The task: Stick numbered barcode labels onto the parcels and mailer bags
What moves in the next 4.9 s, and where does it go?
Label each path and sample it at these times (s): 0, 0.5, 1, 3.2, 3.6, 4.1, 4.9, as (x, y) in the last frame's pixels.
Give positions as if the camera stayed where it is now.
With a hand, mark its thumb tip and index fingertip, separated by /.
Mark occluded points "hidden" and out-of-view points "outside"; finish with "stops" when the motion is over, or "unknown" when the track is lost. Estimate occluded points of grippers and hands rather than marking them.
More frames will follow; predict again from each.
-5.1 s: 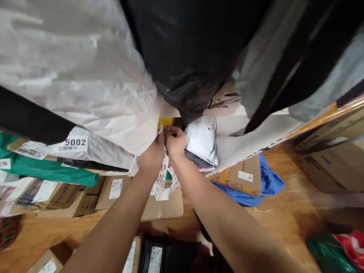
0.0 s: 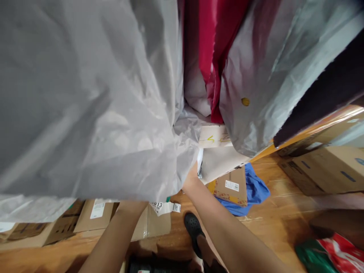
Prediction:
strip of numbered barcode labels: (160, 207) (159, 209) (156, 222) hidden hidden hidden outside
barcode label 5012: hidden hidden (156, 223) hidden hidden hidden outside
left hand: (155, 176)/(155, 176) (153, 182)/(153, 175) (151, 199)/(150, 195) unknown

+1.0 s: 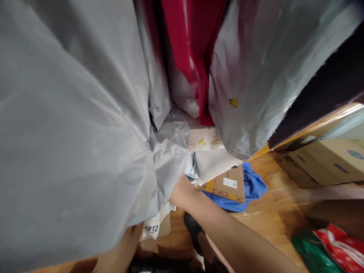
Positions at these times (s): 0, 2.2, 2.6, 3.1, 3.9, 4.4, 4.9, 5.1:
strip of numbered barcode labels: (151, 227) hidden hidden hidden outside outside outside outside
barcode label 5012: (151, 228) hidden hidden hidden outside outside outside outside

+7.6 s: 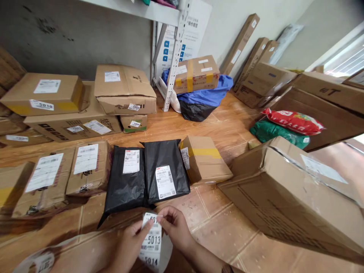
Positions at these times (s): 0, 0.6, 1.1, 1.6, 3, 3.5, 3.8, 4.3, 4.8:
strip of numbered barcode labels: (151, 241) (153, 239) (143, 270) (132, 259) (110, 263) (98, 264) (90, 264) (75, 264) (56, 253)
barcode label 5012: (152, 221) (156, 213) (173, 199) hidden hidden hidden hidden hidden hidden
barcode label 5013: (151, 241) (155, 231) outside (135, 248) (120, 235) (126, 211) (130, 207) (127, 209) (123, 210)
barcode label 5014: (149, 261) (151, 253) (140, 262) (130, 272) (113, 255) (99, 249) (91, 244) (75, 237) (54, 228)
barcode label 5015: hidden hidden hidden hidden outside (96, 270) (90, 265) (80, 256) (53, 246)
barcode label 5016: hidden hidden hidden hidden hidden hidden hidden outside (47, 268)
left hand: (154, 221)/(154, 229) (158, 225)/(158, 219) (147, 264)/outside (132, 239)/(138, 252) (123, 236)/(124, 242) unknown
right hand: (157, 216)/(159, 219) (158, 210)/(162, 212) (174, 195)/(177, 198) (148, 219)/(148, 213) (123, 230)/(125, 232) (128, 205)/(130, 210) (129, 205)/(133, 203) (82, 226)/(89, 228) (59, 221)/(70, 220)

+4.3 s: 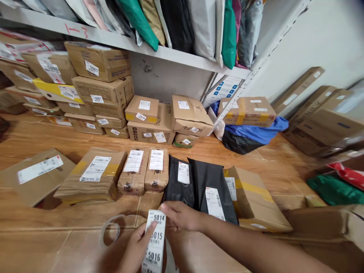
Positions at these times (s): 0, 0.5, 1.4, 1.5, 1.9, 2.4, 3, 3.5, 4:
strip of numbered barcode labels: (154, 241) (134, 225) (128, 235) (127, 231) (123, 230) (112, 234) (107, 234) (91, 251) (98, 246)
barcode label 5014: (157, 218) (136, 204) (154, 189) stops
barcode label 5015: (155, 237) (133, 218) (136, 215) (135, 212) (133, 209) (120, 207) (121, 211) (132, 204) (132, 195)
barcode label 5016: (152, 256) (129, 234) (131, 230) (129, 228) (126, 225) (117, 223) (112, 228) (103, 231) (108, 226)
barcode label 5017: hidden hidden (122, 248) (121, 243) (117, 242) (110, 238) (104, 241) (102, 244) (100, 247)
left hand: (158, 223)/(159, 234) (136, 202)/(133, 213) (135, 212)/(134, 218) (134, 211)/(134, 215) (131, 207)/(131, 210) (123, 207)/(122, 215) (118, 214)/(113, 227) (111, 225)/(106, 240) (113, 219)/(108, 232)
right hand: (161, 212)/(162, 216) (138, 200)/(141, 203) (154, 189)/(154, 191) (153, 189)/(153, 191) (132, 210)/(132, 209) (126, 204)/(124, 206) (128, 207)/(126, 208) (140, 200)/(139, 201) (131, 197)/(134, 202)

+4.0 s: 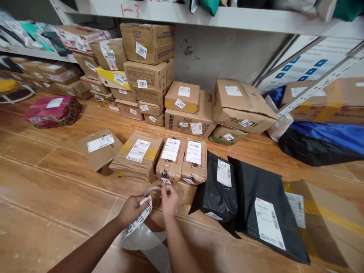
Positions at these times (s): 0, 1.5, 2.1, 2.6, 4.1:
strip of numbered barcode labels: (138, 218) (170, 223) (163, 231) (159, 231) (168, 226)
barcode label 5016: (146, 203) (162, 192) (155, 198) (136, 182) (137, 177)
barcode label 5017: (140, 219) (165, 205) (157, 210) (153, 212) (167, 202)
left hand: (150, 198)/(146, 209) (161, 186)/(161, 188) (155, 192)/(153, 196) (139, 178)/(136, 181) (164, 197)/(162, 199)
right hand: (166, 182)/(167, 187) (164, 197)/(162, 194) (156, 204)/(157, 211) (153, 210)/(159, 221) (166, 206)/(164, 204)

